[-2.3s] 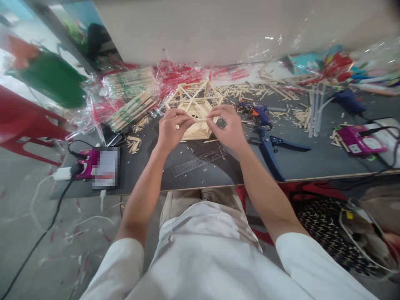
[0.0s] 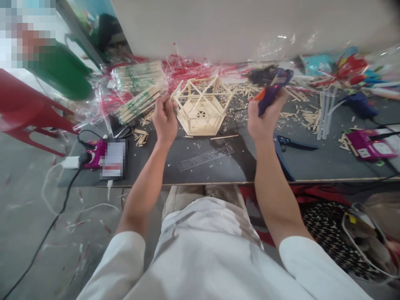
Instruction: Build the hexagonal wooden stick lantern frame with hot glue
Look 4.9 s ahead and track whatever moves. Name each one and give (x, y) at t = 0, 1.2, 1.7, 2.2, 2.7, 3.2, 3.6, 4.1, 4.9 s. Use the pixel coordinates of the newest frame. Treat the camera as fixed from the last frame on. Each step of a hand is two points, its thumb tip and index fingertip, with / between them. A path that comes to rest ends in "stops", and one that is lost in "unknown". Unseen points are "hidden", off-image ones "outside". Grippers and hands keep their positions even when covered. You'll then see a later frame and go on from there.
blue glue gun with orange trigger: hidden (230, 102) (227, 103) (226, 103) (228, 102) (230, 102) (235, 99) (235, 99) (255, 93)
thin wooden stick: (174, 92) (188, 101) (187, 102) (188, 102) (189, 101) (189, 102) (189, 101) stops
left hand: (170, 102)/(173, 99) (183, 110)/(184, 108) (184, 110)/(186, 108) (184, 112)/(186, 107) (184, 111)/(185, 107) (185, 110)/(186, 108) (184, 111)/(185, 107) (184, 110)/(186, 108) (180, 107)/(184, 107)

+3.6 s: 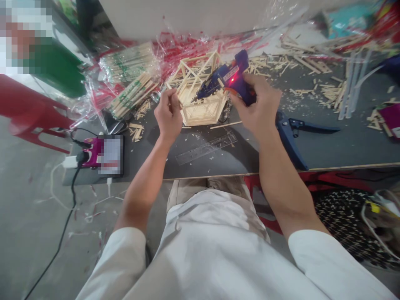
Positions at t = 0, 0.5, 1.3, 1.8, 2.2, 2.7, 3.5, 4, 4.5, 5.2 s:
blue glue gun with orange trigger: (230, 77) (231, 79) (256, 69) (251, 74) (252, 74) (261, 71) (266, 72) (281, 80) (274, 92) (274, 92)
thin wooden stick: (181, 87) (179, 87) (177, 85) (178, 85) (176, 83) (178, 86) (174, 82) (180, 91) (186, 100) (204, 101)
right hand: (228, 95)/(233, 82) (230, 96)/(236, 82) (241, 91)/(256, 83) (249, 91)/(254, 85) (249, 90)/(252, 84) (256, 91)/(262, 86) (261, 91)/(266, 88) (267, 93)/(274, 94) (243, 86)/(232, 79) (218, 100)/(211, 98)

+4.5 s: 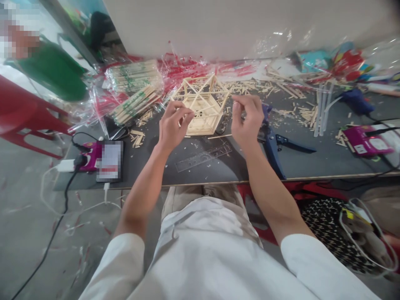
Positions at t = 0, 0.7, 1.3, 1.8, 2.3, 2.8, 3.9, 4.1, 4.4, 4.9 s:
thin wooden stick: (189, 112) (204, 114) (197, 112) (197, 113) (197, 115) (197, 115) (203, 115) stops
right hand: (238, 105)/(228, 98) (217, 115)/(210, 112) (204, 114)/(201, 113) (203, 116)/(201, 114) (203, 117)/(201, 116) (203, 117)/(200, 115) (220, 112)/(217, 113) stops

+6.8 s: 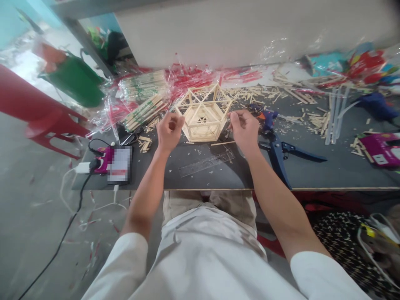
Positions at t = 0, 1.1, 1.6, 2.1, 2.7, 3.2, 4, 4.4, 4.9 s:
thin wooden stick: (223, 143) (223, 143) (223, 143) (223, 143) (223, 143) (221, 144) (204, 121) stops
left hand: (184, 117)/(181, 126) (192, 127)/(185, 117) (191, 133)/(183, 134) (185, 123)/(181, 112) (178, 118)/(177, 116) (183, 117)/(183, 123) (193, 126)/(196, 122) (194, 125)/(192, 125) (195, 126)/(195, 120)
right hand: (232, 113)/(229, 117) (235, 114)/(231, 111) (229, 114)/(232, 98) (224, 119)/(228, 113) (231, 121)/(234, 113) (230, 143)/(230, 143) (217, 121)/(218, 123) (219, 115)/(220, 119) (219, 116)/(218, 119)

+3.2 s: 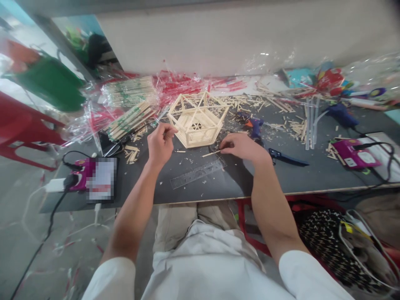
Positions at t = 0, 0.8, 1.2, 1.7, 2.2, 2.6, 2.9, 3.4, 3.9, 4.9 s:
thin wooden stick: (213, 153) (195, 132) (196, 129) (197, 129) (197, 129) (198, 129) (198, 128) (206, 126) (209, 124) (206, 128)
left hand: (173, 127)/(173, 133) (184, 136)/(187, 132) (185, 135)/(183, 134) (186, 136)/(186, 129) (186, 135)/(187, 130) (186, 133)/(187, 130) (188, 132)/(184, 127) (198, 125)/(198, 130) unknown
right hand: (222, 151)/(221, 152) (208, 131)/(210, 133) (210, 126)/(211, 129) (210, 126)/(210, 129) (210, 126)/(210, 129) (211, 126)/(211, 129) (211, 126)/(211, 129) (212, 126)/(211, 129) (215, 125)/(215, 125) (215, 125)/(216, 128)

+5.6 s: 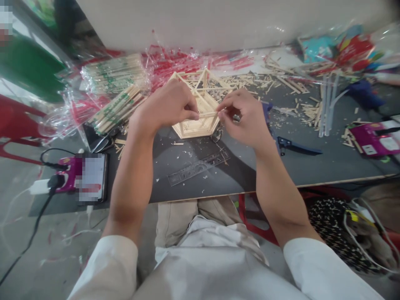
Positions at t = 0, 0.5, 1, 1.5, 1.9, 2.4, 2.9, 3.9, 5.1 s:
thin wooden stick: (208, 114) (208, 114) (208, 114) (208, 114) (221, 121) (207, 139) (207, 140) (215, 139) (212, 136)
dark blue cutting pliers: (282, 146) (282, 146) (282, 146) (282, 146) (282, 146) (282, 146) (282, 146) (281, 153) (227, 153)
left hand: (199, 118)/(197, 121) (199, 117)/(196, 119) (201, 117)/(194, 123) (201, 113)/(196, 115) (211, 124)/(207, 126) (200, 146)/(200, 144) (200, 146)/(199, 145) (205, 144)/(205, 143) (203, 142)/(207, 139)
right hand: (217, 114)/(216, 114) (212, 116)/(216, 115) (212, 117)/(214, 116) (216, 116)/(216, 117) (222, 125)/(220, 123) (209, 147)/(208, 145) (208, 147)/(207, 144) (269, 163)/(282, 143) (225, 169)/(222, 163)

